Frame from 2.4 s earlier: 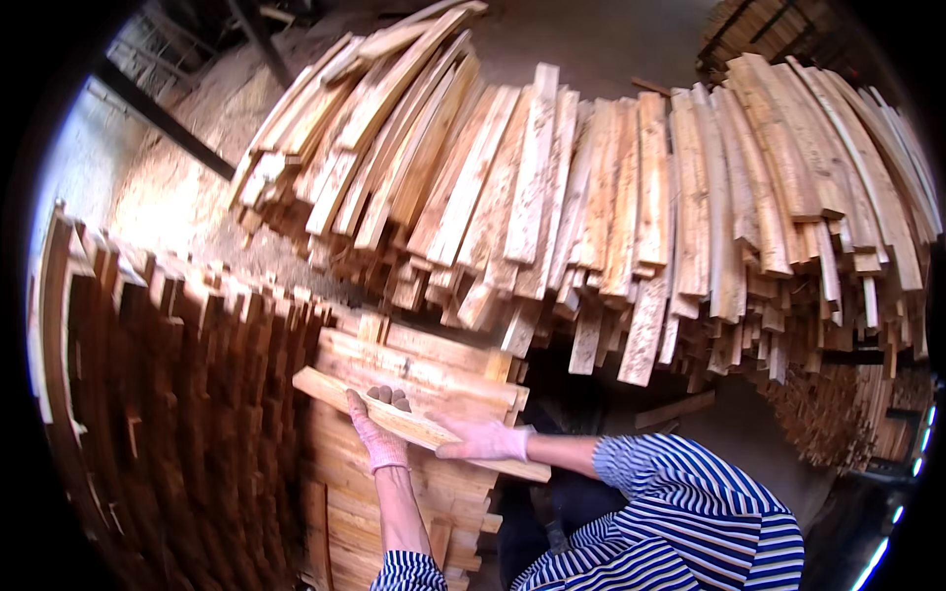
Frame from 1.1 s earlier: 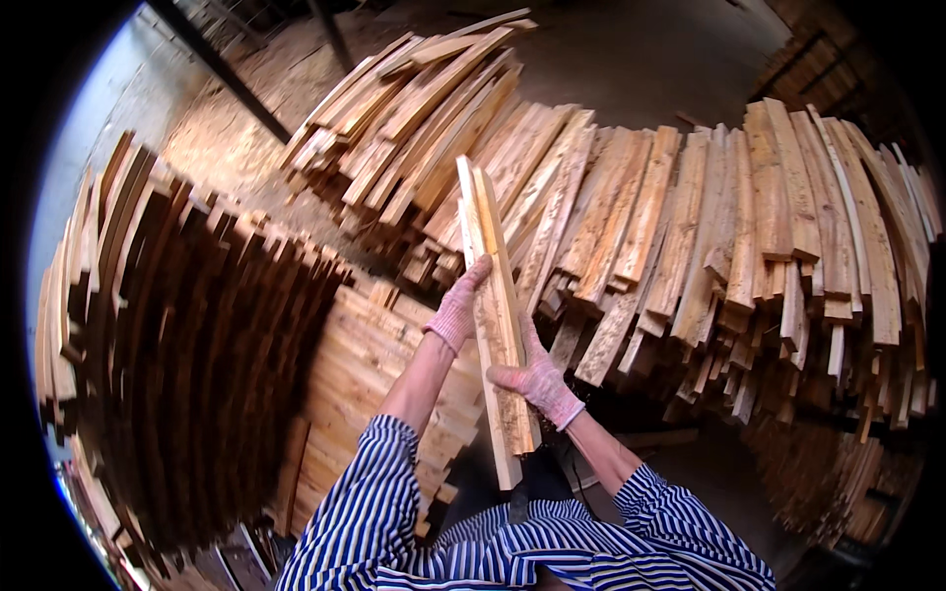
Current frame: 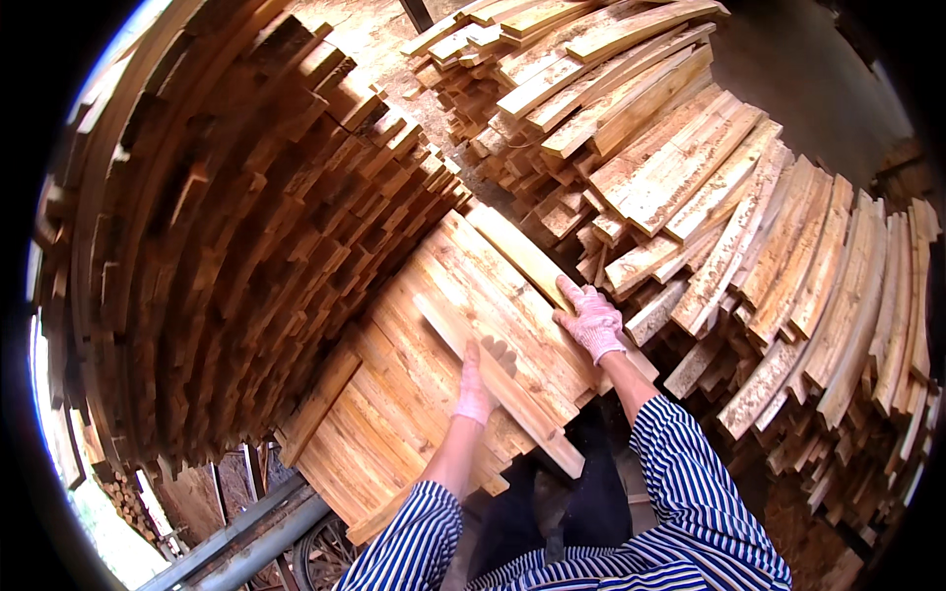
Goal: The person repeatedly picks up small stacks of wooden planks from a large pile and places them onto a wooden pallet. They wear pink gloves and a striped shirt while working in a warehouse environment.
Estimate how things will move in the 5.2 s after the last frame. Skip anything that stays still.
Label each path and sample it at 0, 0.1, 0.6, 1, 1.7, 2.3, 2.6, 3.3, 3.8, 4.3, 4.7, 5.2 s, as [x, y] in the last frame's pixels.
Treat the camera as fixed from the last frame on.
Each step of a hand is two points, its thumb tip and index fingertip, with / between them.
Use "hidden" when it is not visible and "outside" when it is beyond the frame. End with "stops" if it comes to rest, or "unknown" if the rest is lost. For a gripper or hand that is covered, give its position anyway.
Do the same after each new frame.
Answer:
pale wooden planks: [495, 384] [496, 388] [502, 386] [625, 290] [763, 240] [794, 251] [795, 257] [732, 268] [432, 338] [510, 362] [557, 502] [513, 471]
tan wooden planks: hidden hidden hidden hidden [723, 156] [717, 148] [726, 162] [694, 255] [380, 323] [407, 345] [418, 399] [395, 429]
left hand: [465, 338]/[490, 338] [461, 344]/[487, 341] [464, 341]/[488, 341] [560, 241]/[599, 247] [659, 235]/[624, 198] [661, 188]/[662, 162] [671, 256]/[676, 187] [669, 417]/[657, 344] [436, 386]/[441, 362] [462, 419]/[451, 379] [410, 474]/[367, 432] [400, 451]/[373, 422]
right hand: [557, 316]/[564, 278] [552, 310]/[553, 278] [535, 285]/[535, 255] [579, 373]/[634, 316] [769, 230]/[756, 230] [802, 266]/[773, 243] [806, 272]/[765, 257] [706, 291]/[686, 278] [496, 475]/[532, 362] [476, 431]/[497, 381] [536, 512]/[545, 498] [487, 502]/[513, 473]

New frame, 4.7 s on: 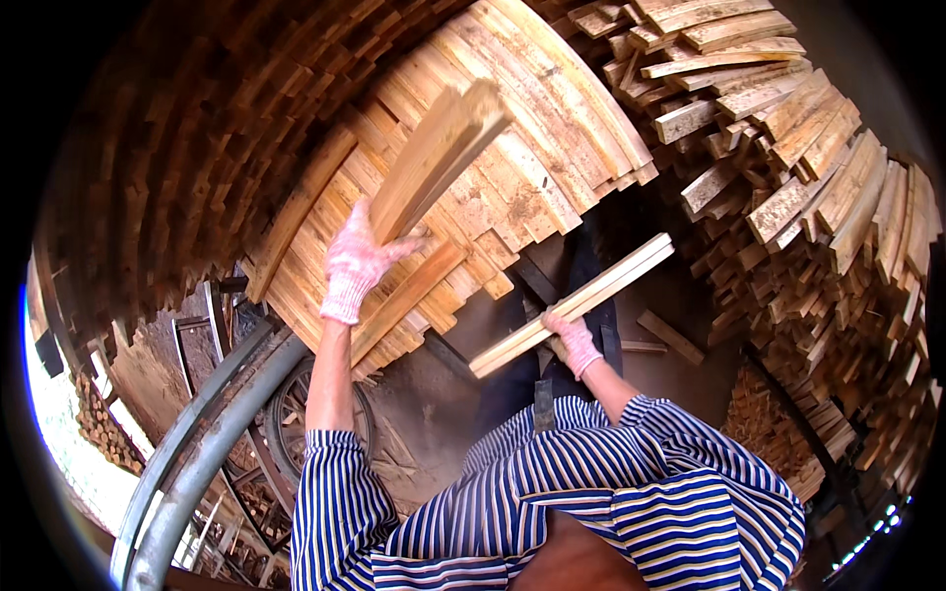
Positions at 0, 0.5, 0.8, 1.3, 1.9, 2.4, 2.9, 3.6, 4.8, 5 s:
pale wooden planks: [572, 304] [539, 255] [519, 265] [560, 214] [549, 218] stops
tan wooden planks: [432, 165] [382, 233] [385, 229] [385, 229] [370, 244] [398, 222] [422, 96] [440, 76] stops
pair of light wooden planks: hidden hidden hidden hidden hidden hidden hidden [782, 81] [822, 90] [818, 106]
knotty wooden plank: hidden hidden hidden hidden hidden hidden hidden [812, 100] [847, 123] [846, 144]
left hand: [422, 244]/[369, 199] [391, 248]/[361, 218] [388, 287]/[360, 243] [398, 333]/[384, 300] [365, 266]/[350, 237] [382, 251]/[368, 221] [288, 252]/[271, 228] [336, 213]/[303, 186] [772, 100]/[756, 76] [775, 107]/[757, 88]
right hand: [546, 318]/[553, 305] [497, 298]/[526, 267] [540, 245]/[518, 235] [571, 205]/[556, 197] [404, 211]/[380, 203] [406, 216]/[388, 203] [458, 67]/[436, 63] [586, 136]/[604, 106] [788, 118]/[808, 147] [802, 131]/[797, 162]

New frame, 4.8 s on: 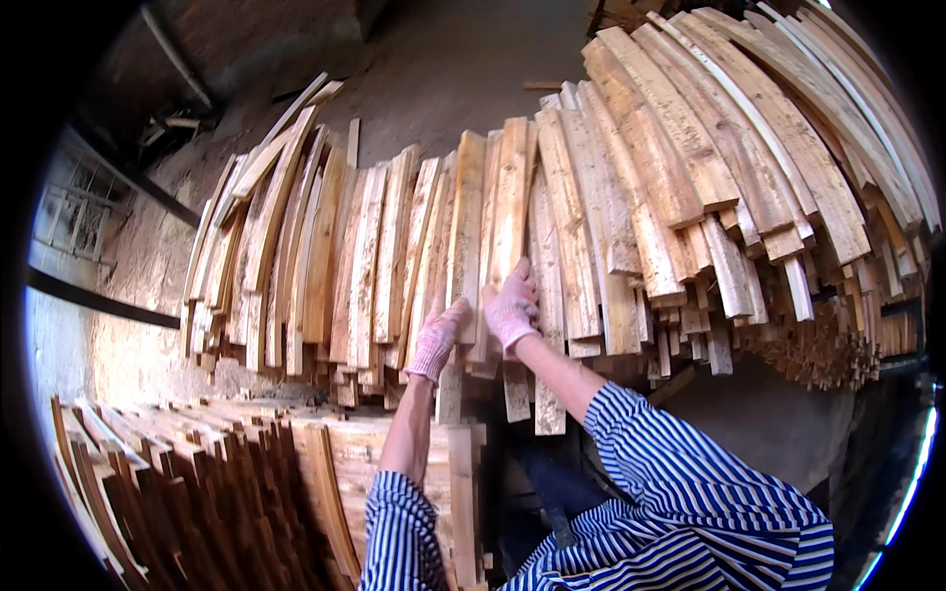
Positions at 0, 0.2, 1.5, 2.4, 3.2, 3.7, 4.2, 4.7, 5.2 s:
pair of light wooden planks: [466, 236] [488, 231] outside outside outside outside outside stops
brown wooden plank: [491, 236] [511, 239] [319, 578] outside outside outside outside outside outside
knotty wooden plank: [510, 214] [535, 219] [314, 536] outside [402, 586] [395, 581] [395, 581] [395, 581] [403, 582]
left hand: [463, 304]/[442, 286] [477, 287]/[460, 275] outside/[340, 587] outside outside outside outside outside outside
right hand: [486, 292]/[528, 267] [506, 273]/[541, 278] outside/[354, 561] outside [405, 586]/[374, 580] outside outside outside outside/[365, 581]

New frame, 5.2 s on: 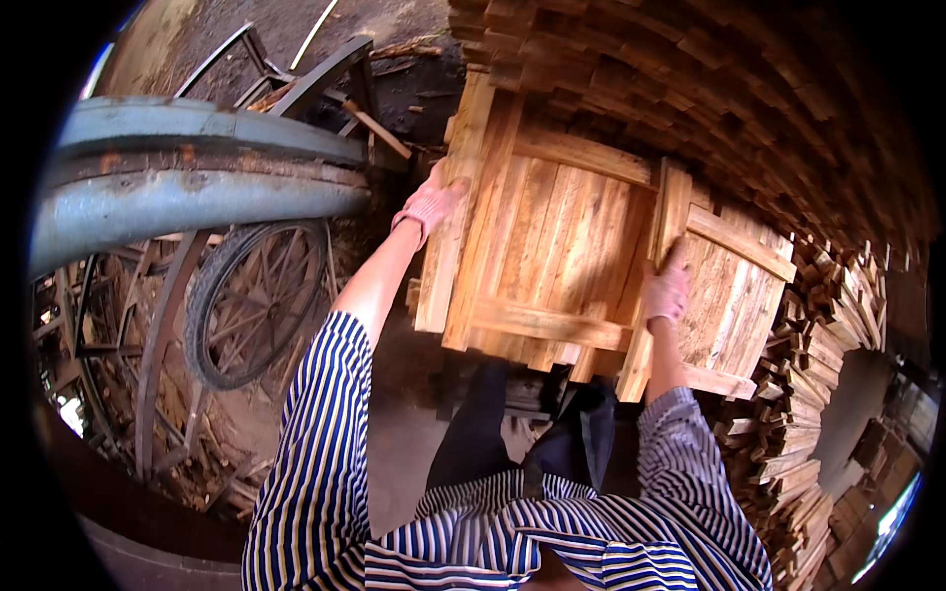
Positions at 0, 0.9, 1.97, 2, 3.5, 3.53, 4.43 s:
left hand: [467, 182]/[441, 159] [472, 182]/[458, 161] [732, 309]/[728, 275] [747, 322]/[744, 289] [823, 547]/[825, 534] [823, 554]/[823, 542] outside
right hand: [642, 259]/[681, 233] [646, 257]/[683, 247] [706, 466]/[704, 474] [710, 472]/[708, 481] unknown

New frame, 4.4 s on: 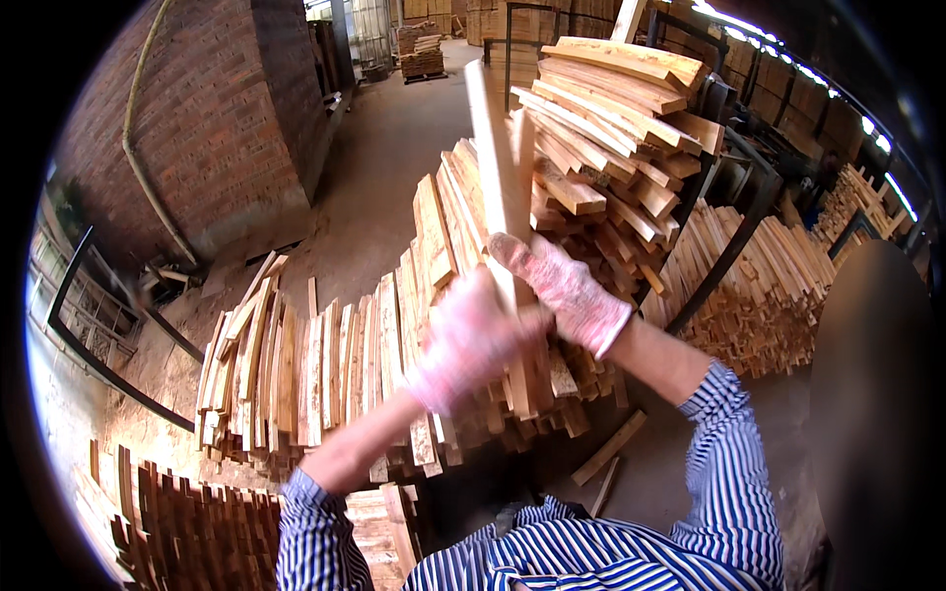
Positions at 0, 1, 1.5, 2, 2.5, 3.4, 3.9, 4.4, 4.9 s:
bundle of narrow wooden planks: [510, 236] [430, 342] outside outside outside outside outside hidden hidden
left hand: [529, 310]/[498, 289] [461, 484]/[418, 430] outside/[258, 572] outside outside outside outside outside [338, 466]/[335, 461]
right hand: [503, 306]/[493, 253] [459, 385]/[443, 374] outside/[310, 573] outside outside outside outside outside/[379, 563] [591, 212]/[647, 158]

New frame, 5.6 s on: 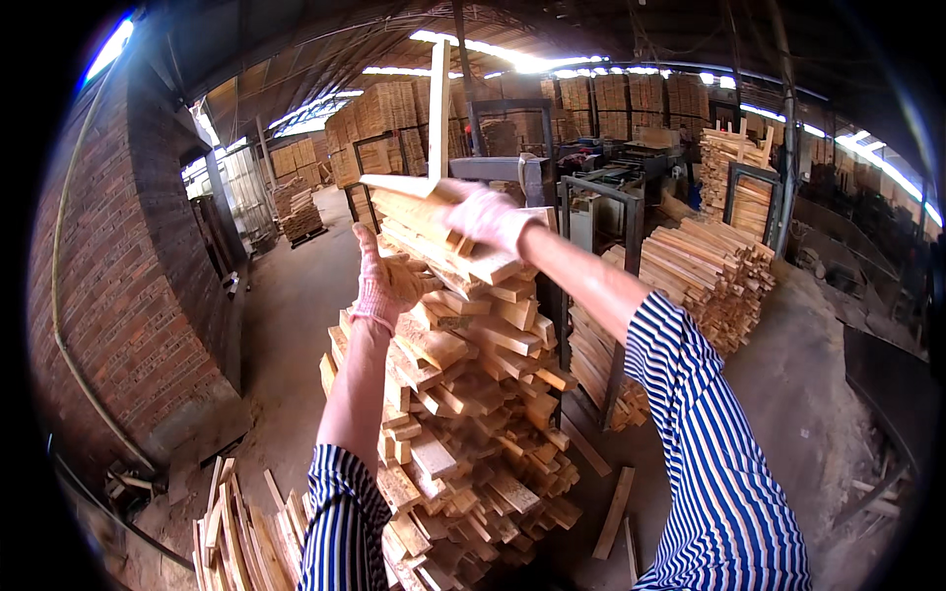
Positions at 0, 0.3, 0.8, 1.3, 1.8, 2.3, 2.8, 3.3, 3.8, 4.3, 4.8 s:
bundle of wide wooden planks: [429, 222] [403, 301] [398, 384] [338, 555] hidden hidden hidden hidden hidden hidden hidden
left hand: [352, 235]/[409, 259] [363, 273]/[377, 272] [370, 396]/[398, 391] outside outside unknown
right hand: [418, 229]/[417, 212] [394, 329]/[392, 287] [445, 396]/[438, 355] outside/[394, 569] outside unknown

